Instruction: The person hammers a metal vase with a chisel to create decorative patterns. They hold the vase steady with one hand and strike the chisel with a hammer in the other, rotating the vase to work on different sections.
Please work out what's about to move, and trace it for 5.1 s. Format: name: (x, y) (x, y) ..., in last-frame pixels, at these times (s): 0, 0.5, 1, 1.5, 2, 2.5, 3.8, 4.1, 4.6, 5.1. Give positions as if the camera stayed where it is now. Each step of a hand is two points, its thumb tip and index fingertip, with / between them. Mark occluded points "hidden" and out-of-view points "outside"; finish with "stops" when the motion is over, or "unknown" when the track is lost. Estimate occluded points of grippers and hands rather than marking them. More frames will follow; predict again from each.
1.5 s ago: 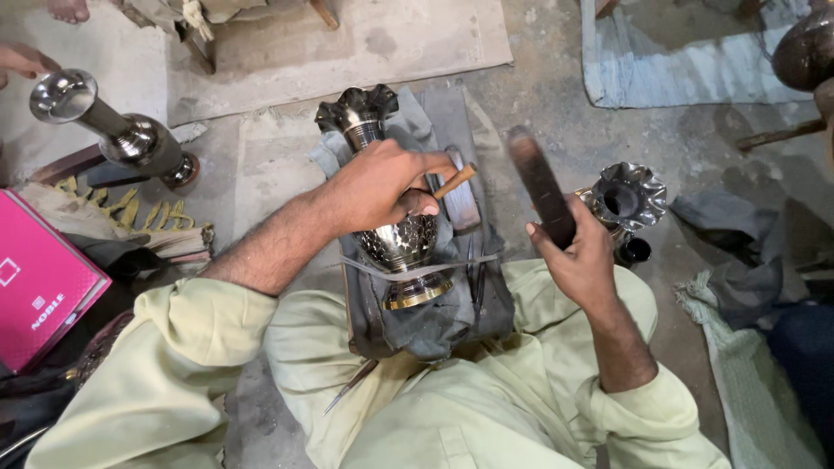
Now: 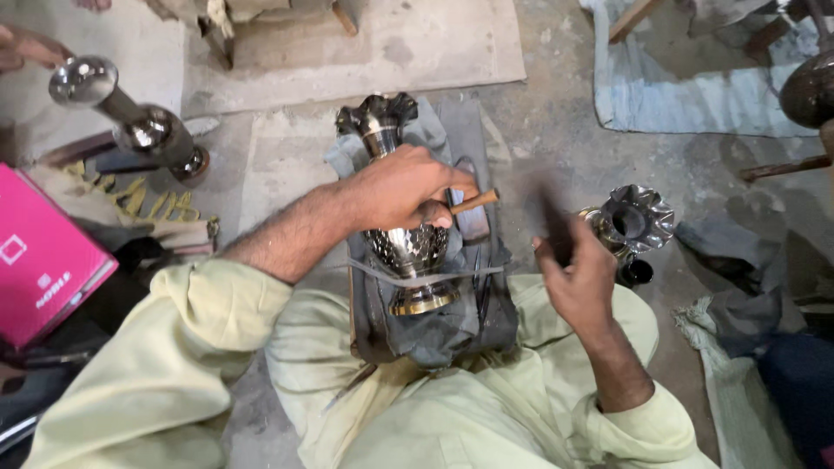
small orange-brown chisel: (470, 203) (473, 199) (471, 212) (472, 198) (472, 210) (444, 203) (452, 204) (451, 215) (455, 207) (457, 200)
dark wooden hammering stick: (554, 224) (541, 215) (596, 217) (561, 225) (538, 232) (519, 229) (539, 197) (606, 182) (539, 207) (603, 177)
left hand: (449, 224)/(469, 194) (448, 229)/(473, 199) (449, 230)/(476, 201) (451, 223)/(472, 191) (451, 228)/(475, 203) (438, 226)/(447, 192) (432, 228)/(452, 198) (434, 231)/(451, 201) (430, 228)/(454, 202) (438, 227)/(453, 194)
right hand: (540, 236)/(559, 218) (540, 246)/(557, 225) (545, 248)/(566, 224) (536, 251)/(557, 229) (542, 253)/(556, 232) (512, 266)/(521, 247) (547, 224)/(561, 201) (550, 222)/(567, 200) (558, 224)/(578, 202) (555, 221)/(573, 196)

